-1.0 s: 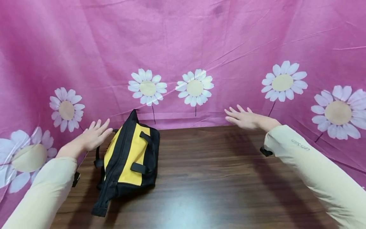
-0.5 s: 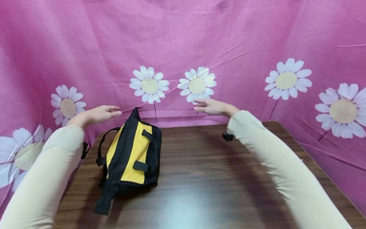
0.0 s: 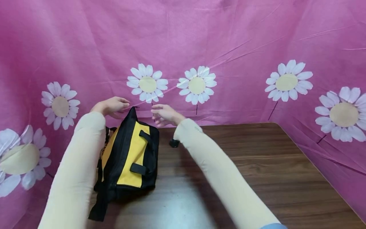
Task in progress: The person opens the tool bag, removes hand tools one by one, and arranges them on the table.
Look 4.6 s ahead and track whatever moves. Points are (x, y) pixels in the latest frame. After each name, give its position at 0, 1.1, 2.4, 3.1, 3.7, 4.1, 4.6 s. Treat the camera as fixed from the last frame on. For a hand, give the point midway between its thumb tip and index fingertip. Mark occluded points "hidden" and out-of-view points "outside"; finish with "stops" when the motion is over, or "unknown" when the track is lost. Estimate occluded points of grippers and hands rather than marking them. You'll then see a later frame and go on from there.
left hand: (131, 104) (141, 114) (137, 111) (129, 107) (123, 117) (126, 128) (122, 129)
right hand: (155, 109) (142, 115) (137, 117) (126, 137) (127, 140) (127, 141) (124, 146)

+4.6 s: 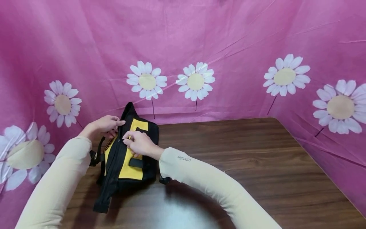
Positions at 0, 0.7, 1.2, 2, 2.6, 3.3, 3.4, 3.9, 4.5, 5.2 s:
left hand: (123, 125) (115, 123) (112, 124) (106, 127) (113, 143) (101, 147) (99, 149) (101, 155) (104, 161) (99, 160)
right hand: (125, 141) (119, 159) (114, 187) (121, 155) (134, 138) (143, 140) (144, 137) (150, 128) (147, 136) (153, 137)

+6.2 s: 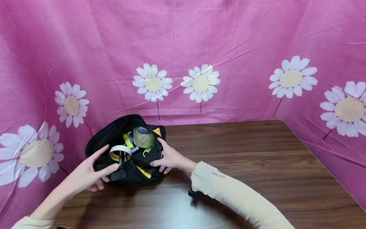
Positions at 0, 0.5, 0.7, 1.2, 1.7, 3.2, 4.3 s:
left hand: (112, 156) (117, 167) (119, 167) (117, 162) (114, 159) (116, 164) (117, 166)
right hand: (156, 152) (154, 154) (154, 155) (154, 155) (152, 152) (126, 152) (125, 155)

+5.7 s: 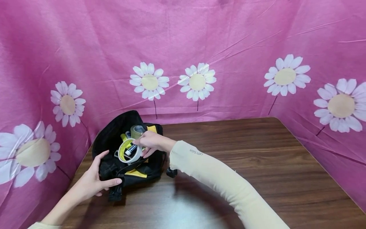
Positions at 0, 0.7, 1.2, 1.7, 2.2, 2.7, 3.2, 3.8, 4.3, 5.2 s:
white tape roll with yellow core: (130, 151) (144, 135) (173, 127) (177, 135) (177, 141) (174, 144) stops
right hand: (136, 145) (152, 130) (181, 123) (186, 131) (184, 137) (183, 139) (183, 139) (180, 130) (155, 111) (123, 147)

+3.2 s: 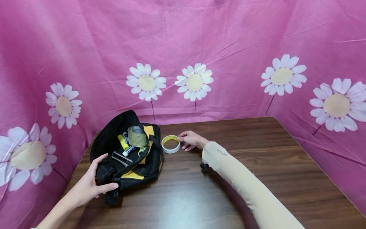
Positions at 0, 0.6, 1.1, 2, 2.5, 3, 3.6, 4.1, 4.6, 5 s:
right hand: (180, 139) (177, 130) (152, 112) (120, 149) (125, 157) (125, 163) (125, 165) (126, 164) (123, 167) (125, 164)

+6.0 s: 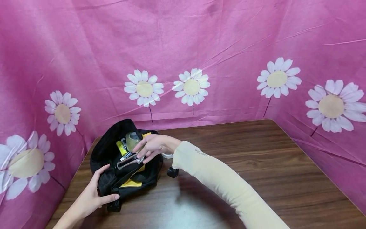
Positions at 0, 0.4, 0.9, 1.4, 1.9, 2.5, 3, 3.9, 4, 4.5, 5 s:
black and white utility knife: (130, 161) (138, 150) (161, 134) (183, 126) (192, 129) (190, 137) (186, 141) (183, 145) stops
right hand: (138, 157) (150, 143) (177, 132) (193, 131) (195, 135) (192, 142) (190, 145) (186, 148) stops

